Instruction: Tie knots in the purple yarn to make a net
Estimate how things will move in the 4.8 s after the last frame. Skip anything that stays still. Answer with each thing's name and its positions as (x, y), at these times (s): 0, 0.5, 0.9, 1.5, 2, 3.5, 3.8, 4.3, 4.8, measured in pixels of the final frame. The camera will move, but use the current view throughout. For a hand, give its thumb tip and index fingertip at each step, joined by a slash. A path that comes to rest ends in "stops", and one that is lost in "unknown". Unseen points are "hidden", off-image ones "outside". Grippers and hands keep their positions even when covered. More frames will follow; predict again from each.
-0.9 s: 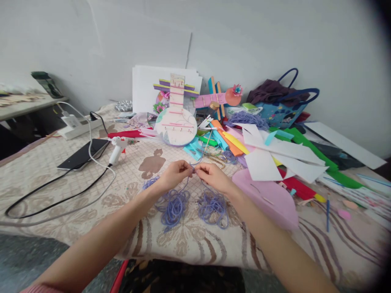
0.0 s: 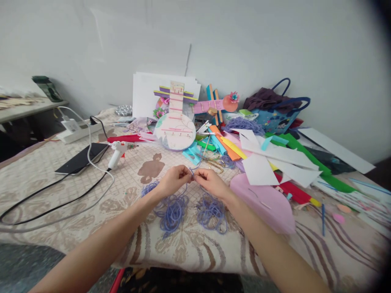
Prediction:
purple yarn: (181, 208) (180, 208) (181, 208) (181, 208) (182, 208) (200, 220) stops
left hand: (191, 177)/(191, 179) (192, 178)/(192, 180) (192, 177)/(191, 179) (192, 178)/(191, 181) (190, 178)/(193, 180) (165, 193)/(172, 174) (196, 173)/(195, 174) (193, 175)/(192, 176) (192, 177)/(191, 180)

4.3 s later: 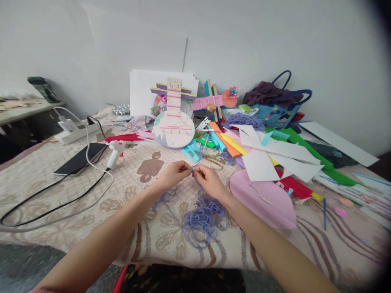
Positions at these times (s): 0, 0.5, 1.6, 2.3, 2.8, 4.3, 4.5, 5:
purple yarn: (202, 216) (202, 216) (200, 217) (202, 217) (200, 216) (188, 198) stops
right hand: (195, 174)/(195, 178) (197, 177)/(194, 179) (192, 185)/(188, 187) (212, 201)/(207, 192) (230, 167)/(224, 163) (208, 197)/(204, 196) (199, 203)/(192, 189) (206, 201)/(201, 198)

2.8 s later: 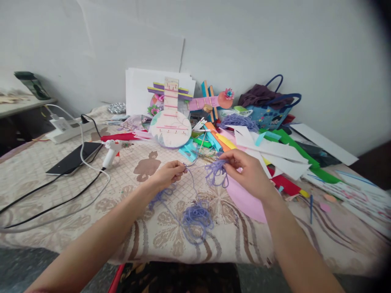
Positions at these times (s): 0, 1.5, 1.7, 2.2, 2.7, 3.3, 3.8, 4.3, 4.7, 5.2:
purple yarn: (197, 213) (185, 196) (183, 196) (184, 198) (186, 197) (199, 197) (199, 197) (196, 199) (188, 205) (187, 205)
right hand: (226, 166)/(220, 161) (204, 194)/(201, 194) (195, 201)/(189, 187) (202, 198)/(197, 196) (207, 192)/(206, 192) (240, 172)/(238, 180) (212, 186)/(208, 180) (204, 191)/(200, 187) (196, 166)/(193, 169) (195, 174)/(192, 174)

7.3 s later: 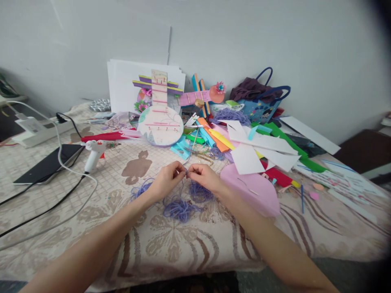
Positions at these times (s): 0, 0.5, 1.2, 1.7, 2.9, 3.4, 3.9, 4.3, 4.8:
purple yarn: (182, 208) (180, 206) (180, 206) (207, 201) (200, 201) stops
left hand: (185, 173)/(185, 174) (187, 177)/(189, 179) (154, 196)/(164, 179) (197, 197)/(205, 187) (188, 173)/(186, 175) (186, 173)/(185, 176) stops
right hand: (189, 175)/(189, 179) (190, 172)/(192, 175) (190, 169)/(194, 172) (194, 166)/(195, 171) (191, 173)/(191, 177) (190, 175)/(189, 179) (189, 175)/(189, 178) (189, 176)/(189, 179) (193, 174)/(190, 175)

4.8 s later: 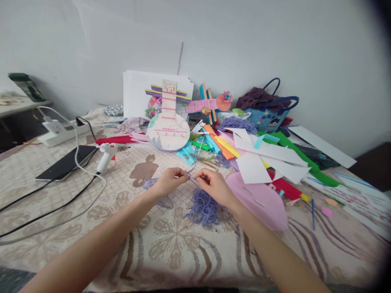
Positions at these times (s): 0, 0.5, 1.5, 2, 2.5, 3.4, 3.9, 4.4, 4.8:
purple yarn: (203, 208) (200, 213) (204, 208) (188, 207) (192, 210) (191, 209) (191, 210) (194, 211) (189, 207)
left hand: (190, 177)/(188, 181) (190, 175)/(187, 178) (190, 173)/(186, 176) (191, 172)/(185, 174) (193, 174)/(187, 176) (192, 178)/(191, 180) (191, 179)/(190, 180) (192, 183)/(193, 186) (170, 176)/(179, 171)
right hand: (198, 180)/(196, 181) (191, 191)/(186, 193) (220, 170)/(217, 168) (200, 192)/(196, 188) (214, 200)/(211, 196) (194, 179)/(195, 184) stops

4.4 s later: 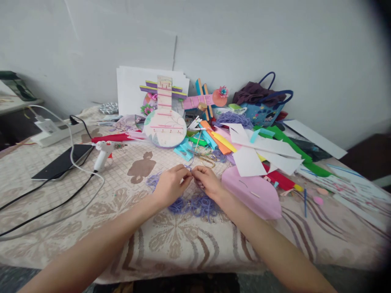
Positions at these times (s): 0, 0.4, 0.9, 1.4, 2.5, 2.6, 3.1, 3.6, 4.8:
purple yarn: (192, 204) (187, 201) (184, 200) (190, 210) stops
left hand: (189, 178)/(191, 180) (168, 172)/(176, 166) (153, 169)/(160, 168) (178, 212)/(185, 179) (185, 173)/(185, 174) stops
right hand: (192, 173)/(195, 177) (190, 173)/(192, 176) (189, 171)/(192, 176) (189, 171)/(192, 177) (188, 172)/(188, 177) (189, 173)/(188, 177) (189, 174)/(188, 178) (191, 175)/(186, 174) (190, 177)/(188, 177)

